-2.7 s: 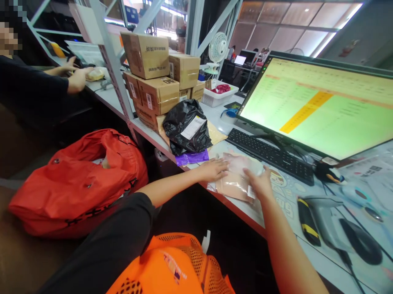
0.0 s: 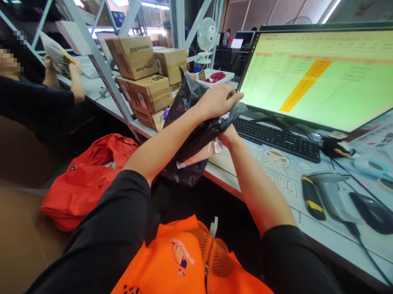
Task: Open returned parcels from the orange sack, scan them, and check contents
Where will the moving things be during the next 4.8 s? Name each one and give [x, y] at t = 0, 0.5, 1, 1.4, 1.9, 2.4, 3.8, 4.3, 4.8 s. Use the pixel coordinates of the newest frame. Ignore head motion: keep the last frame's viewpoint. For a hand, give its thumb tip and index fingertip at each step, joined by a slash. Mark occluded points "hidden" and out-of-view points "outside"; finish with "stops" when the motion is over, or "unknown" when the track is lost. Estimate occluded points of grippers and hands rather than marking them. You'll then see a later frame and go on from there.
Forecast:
beige bra in clear plastic bag: [203, 152] [209, 139] [216, 126] hidden hidden hidden hidden hidden hidden
black plastic mailer bag: [193, 131] [218, 124] [204, 133] [225, 156] [220, 173] [215, 161] [216, 169] [233, 158] [226, 175]
left hand: [241, 95]/[235, 101] [204, 114]/[205, 111] [189, 113]/[188, 113] [212, 142]/[213, 137] [232, 149]/[234, 134] [221, 140]/[221, 149] [217, 166]/[220, 165] [226, 153]/[229, 154] [227, 165]/[227, 161]

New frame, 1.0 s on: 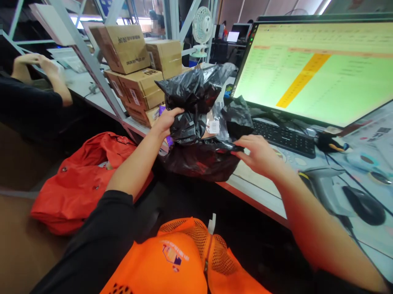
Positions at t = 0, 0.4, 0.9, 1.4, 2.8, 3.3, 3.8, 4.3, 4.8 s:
black plastic mailer bag: [201, 131] [223, 154] [218, 171] [213, 159] [214, 167] [232, 156] [224, 173] [221, 175] [219, 173]
left hand: [185, 110]/[185, 109] [210, 140]/[211, 134] [230, 146]/[232, 130] [219, 137]/[219, 147] [215, 164]/[218, 163] [224, 152]/[228, 152] [226, 162]/[225, 159] [232, 160]/[225, 162] [227, 151]/[233, 140]
right hand: [233, 153]/[230, 150] [251, 137]/[245, 133] [239, 154]/[241, 153] [226, 146]/[230, 143] [221, 130]/[226, 136] [237, 105]/[247, 117] [244, 125]/[245, 129] [251, 157]/[254, 154] [228, 152]/[227, 143]

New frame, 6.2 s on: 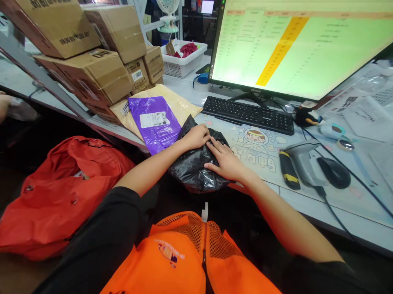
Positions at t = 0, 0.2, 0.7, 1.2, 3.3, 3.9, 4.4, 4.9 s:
black plastic mailer bag: [200, 159] [199, 158] [204, 152] [211, 153] [206, 144] [217, 135] stops
blue tape dispenser: [203, 79] [203, 79] [203, 79] [203, 79] [180, 51] outside outside outside
left hand: [209, 134]/[210, 137] [204, 139]/[208, 130] [198, 152]/[203, 142] [217, 147]/[221, 135] [221, 135]/[217, 125] [181, 43]/[193, 75] [200, 49]/[195, 86] [204, 43]/[200, 76]
right hand: [205, 166]/[206, 144] [204, 166]/[205, 146] [215, 152]/[215, 138] [220, 148]/[220, 130] [182, 73]/[190, 73] outside/[242, 63] [224, 80]/[235, 117] [234, 81]/[257, 105]

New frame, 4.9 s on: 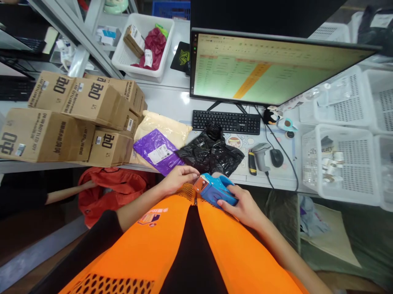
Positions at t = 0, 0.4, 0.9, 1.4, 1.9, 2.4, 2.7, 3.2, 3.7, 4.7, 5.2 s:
blue tape dispenser: [216, 189] [217, 187] [223, 183] [224, 163] [149, 122] [167, 109] [171, 103] [165, 98] [168, 100] stops
strip of clear tape: hidden hidden [195, 166] [190, 160] [138, 144] [138, 148] [139, 151] [148, 151] [163, 159] [193, 168] [200, 167]
left hand: [200, 176]/[199, 175] [203, 172]/[202, 168] [192, 158]/[187, 157] [180, 161]/[180, 160] [141, 151]/[145, 151] [170, 152]/[175, 153] [133, 135]/[137, 137] [139, 155]/[140, 155] [155, 144]/[155, 149] [201, 153]/[206, 154] [204, 147]/[211, 152]
right hand: [218, 200]/[227, 200] [218, 197]/[228, 199] [224, 193]/[233, 196] [220, 169]/[230, 171] [140, 130]/[156, 125] [162, 114]/[176, 116] [169, 109]/[178, 108] [161, 104]/[167, 104] unknown

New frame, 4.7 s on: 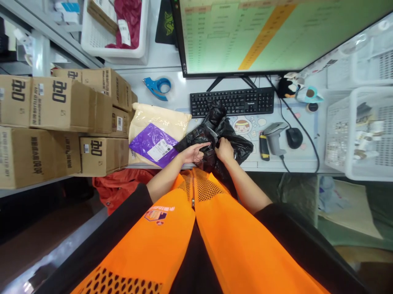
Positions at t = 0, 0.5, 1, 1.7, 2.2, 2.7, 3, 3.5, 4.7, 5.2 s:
black plastic mailer bag: [215, 143] [216, 141] [210, 141] [209, 143] [208, 138] [211, 139] [207, 141] [208, 136] [211, 140] [214, 142]
strip of clear tape: [198, 162] [205, 160] [198, 162] [198, 160] [200, 168] [197, 163] [199, 163] [201, 157] [197, 146] [202, 158]
left hand: [204, 145]/[210, 145] [207, 138]/[216, 142] [199, 142]/[209, 146] [199, 139]/[209, 144] [206, 148]/[214, 156] [203, 145]/[212, 152] [204, 147]/[213, 153] [198, 140]/[208, 145] [200, 131]/[199, 126] [209, 143]/[209, 138]
right hand: [215, 146]/[217, 143] [217, 149]/[218, 151] [204, 156]/[201, 152] [214, 161]/[215, 163] [209, 150]/[213, 149] [217, 118]/[216, 110] [201, 125]/[199, 119] [204, 121]/[207, 124] [213, 123]/[213, 125] [211, 99]/[213, 103]

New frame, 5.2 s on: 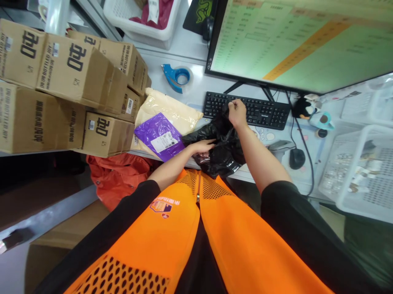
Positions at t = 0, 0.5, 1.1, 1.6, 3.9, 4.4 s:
black plastic mailer bag: [218, 145] [216, 149] [213, 149] [212, 147] [208, 146] [205, 147]
strip of clear tape: [204, 158] [204, 158] [205, 158] [207, 160] hidden [176, 180]
right hand: [229, 101]/[228, 106] [218, 151]/[216, 153] [219, 164]/[213, 159] [217, 155]/[213, 156] [209, 152]/[211, 151] [212, 150]/[212, 151]

